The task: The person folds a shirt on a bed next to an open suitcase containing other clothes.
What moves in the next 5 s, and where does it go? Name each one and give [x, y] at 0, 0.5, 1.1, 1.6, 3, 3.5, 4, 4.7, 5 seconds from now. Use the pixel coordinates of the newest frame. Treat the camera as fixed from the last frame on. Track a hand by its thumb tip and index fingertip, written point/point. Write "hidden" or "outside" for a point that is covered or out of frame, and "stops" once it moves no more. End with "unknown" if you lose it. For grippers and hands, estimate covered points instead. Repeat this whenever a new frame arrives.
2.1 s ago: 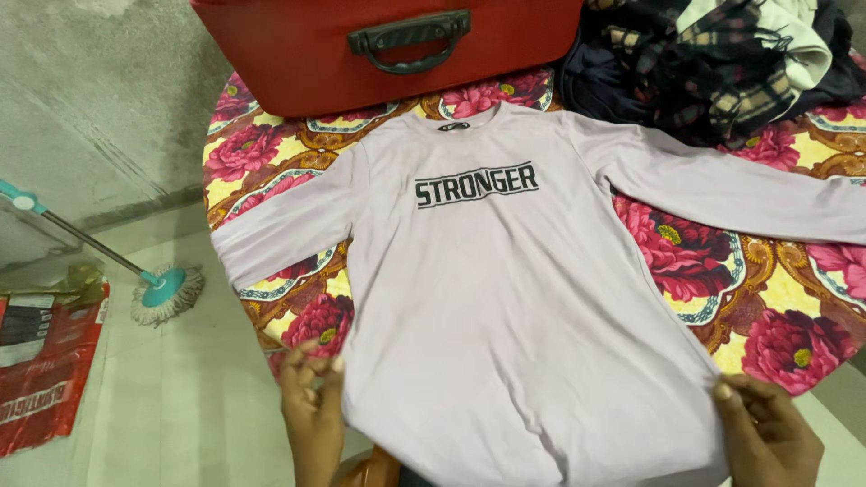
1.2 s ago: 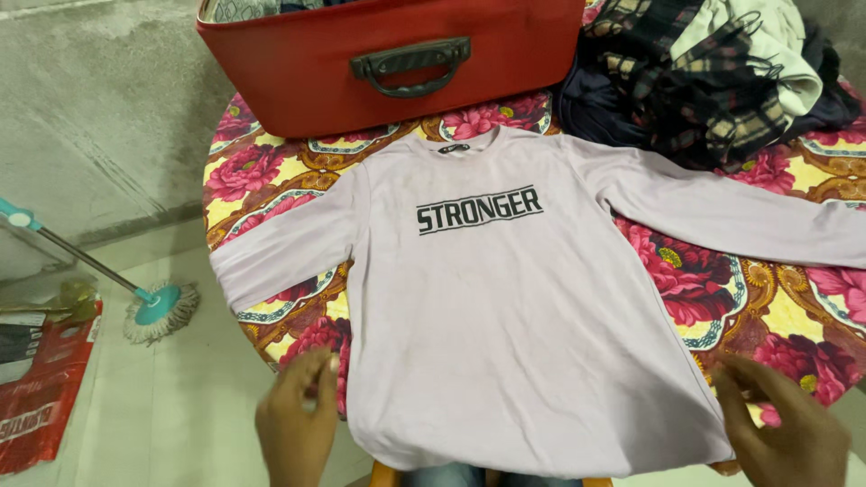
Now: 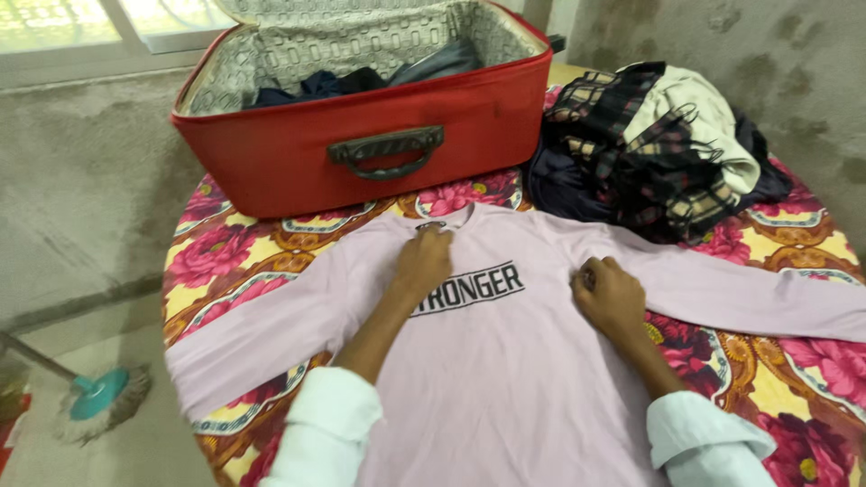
left hand: [444, 250]/[448, 242] [520, 214]/[527, 211] [512, 217]/[522, 210] [511, 245]/[511, 219] [417, 250]/[429, 228] [416, 250]/[426, 231] [415, 248]/[423, 229] [416, 249]/[428, 220] [416, 249]/[426, 218]

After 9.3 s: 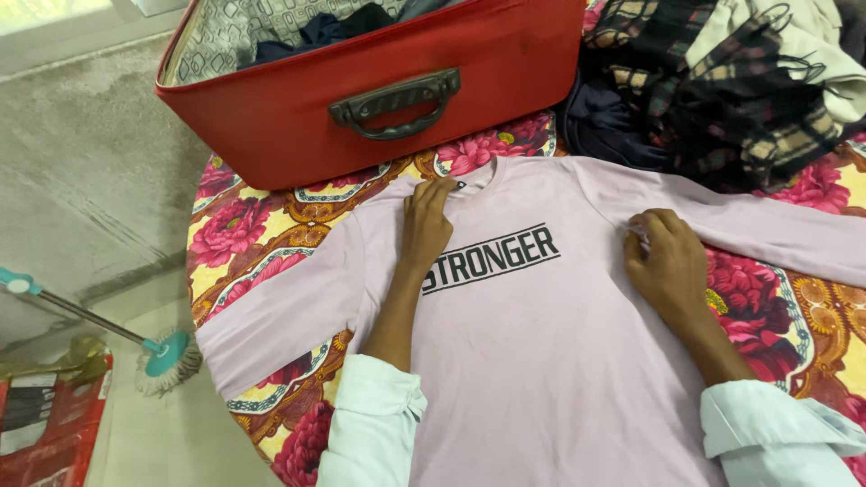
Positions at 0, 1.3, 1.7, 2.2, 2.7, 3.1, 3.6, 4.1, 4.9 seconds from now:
left hand: [437, 213]/[452, 182] [560, 178]/[567, 157] [562, 177]/[569, 170] [540, 158]/[545, 155] [528, 148]/[526, 158] [529, 197]/[528, 178] [524, 151]/[528, 150] [508, 147]/[516, 145] [482, 153]/[472, 151]
right hand: [629, 236]/[633, 225] [625, 237]/[650, 223] [634, 241]/[642, 227] [616, 253]/[616, 245] [574, 282]/[561, 266] [563, 289]/[579, 232] [582, 266]/[567, 245] [576, 289]/[539, 250] [544, 321]/[510, 291]

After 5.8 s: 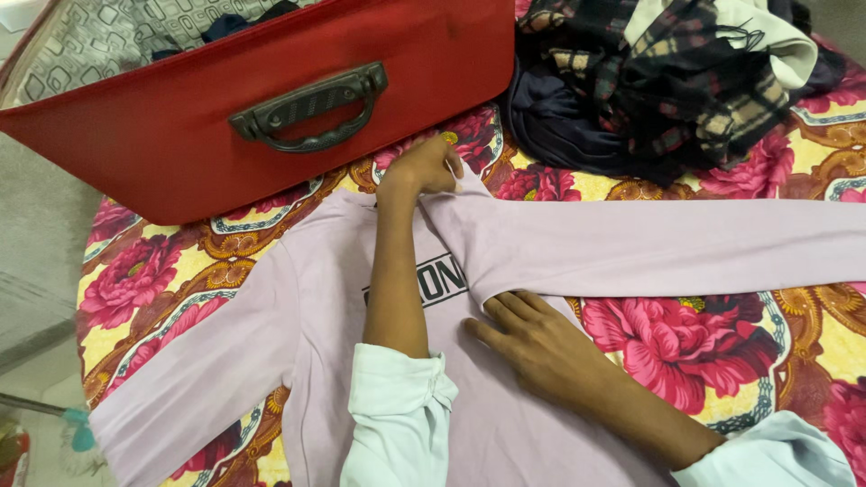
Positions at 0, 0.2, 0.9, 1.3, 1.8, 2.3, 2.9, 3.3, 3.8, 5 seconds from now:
lilac long-sleeve STRONGER shirt: [471, 358] [471, 359] [472, 365] [469, 367] [465, 363] [465, 363] [457, 355] [450, 352] [451, 356] [462, 372]
left hand: [450, 194]/[452, 176] [450, 204]/[452, 190] [445, 188]/[448, 184] [432, 190]/[438, 184] [418, 180]/[420, 176] [410, 203]/[418, 192] [470, 199]/[462, 170] [451, 195]/[458, 176] [444, 202]/[451, 170] [474, 199]/[476, 193]
right hand: [506, 354]/[470, 323] [509, 353]/[472, 322] [508, 356]/[471, 327] [521, 341]/[480, 301] [511, 354]/[457, 325] [500, 354]/[464, 330] [501, 355]/[472, 324] [540, 311]/[568, 312] [549, 332]/[578, 339] [582, 389]/[573, 349]

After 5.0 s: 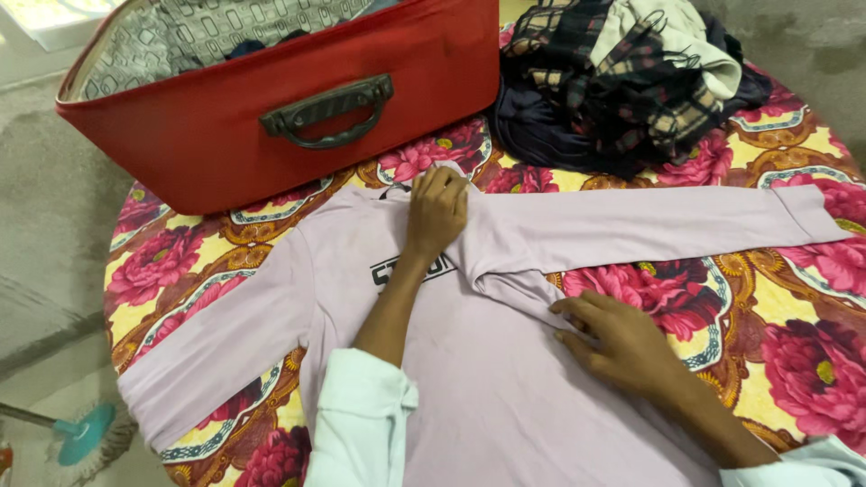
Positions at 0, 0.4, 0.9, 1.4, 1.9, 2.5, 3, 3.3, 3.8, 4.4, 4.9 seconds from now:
lilac long-sleeve STRONGER shirt: [457, 338] [456, 347] [456, 349] [455, 349] [453, 348] [454, 348] [450, 347] [451, 347] [448, 359] stops
left hand: [465, 194]/[466, 189] [505, 317]/[522, 297] [469, 297]/[483, 285] [469, 297]/[479, 280] [463, 280]/[467, 267] [444, 280]/[456, 266] [454, 279]/[461, 270] [453, 281]/[460, 270] [479, 303]/[490, 290] [490, 274]/[490, 256] [522, 274]/[531, 268]
right hand: [559, 341]/[550, 310] [564, 329]/[557, 312] [616, 391]/[604, 362] [682, 422]/[686, 403] [693, 467]/[693, 409] outside outside outside [587, 447]/[579, 420] [600, 404]/[587, 385] [623, 473]/[609, 455]

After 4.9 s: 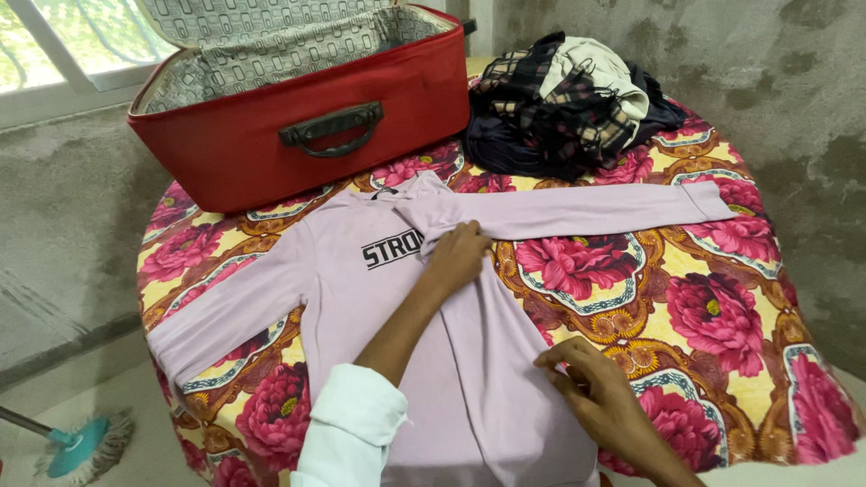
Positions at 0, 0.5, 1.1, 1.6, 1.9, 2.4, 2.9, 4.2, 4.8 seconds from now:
left hand: [482, 251]/[490, 247] [458, 248]/[465, 228] [442, 252]/[443, 233] [428, 250]/[433, 244] [427, 260]/[434, 244] [428, 226]/[426, 212] [403, 211]/[407, 204] [474, 237]/[471, 223] [476, 237]/[473, 225]
right hand: [550, 377]/[541, 367] [562, 392]/[555, 377] [521, 344]/[520, 305] [524, 228]/[524, 218] [530, 227]/[523, 219] [527, 226]/[523, 215] [528, 216]/[523, 208] [630, 221]/[649, 225] [630, 217]/[637, 220]

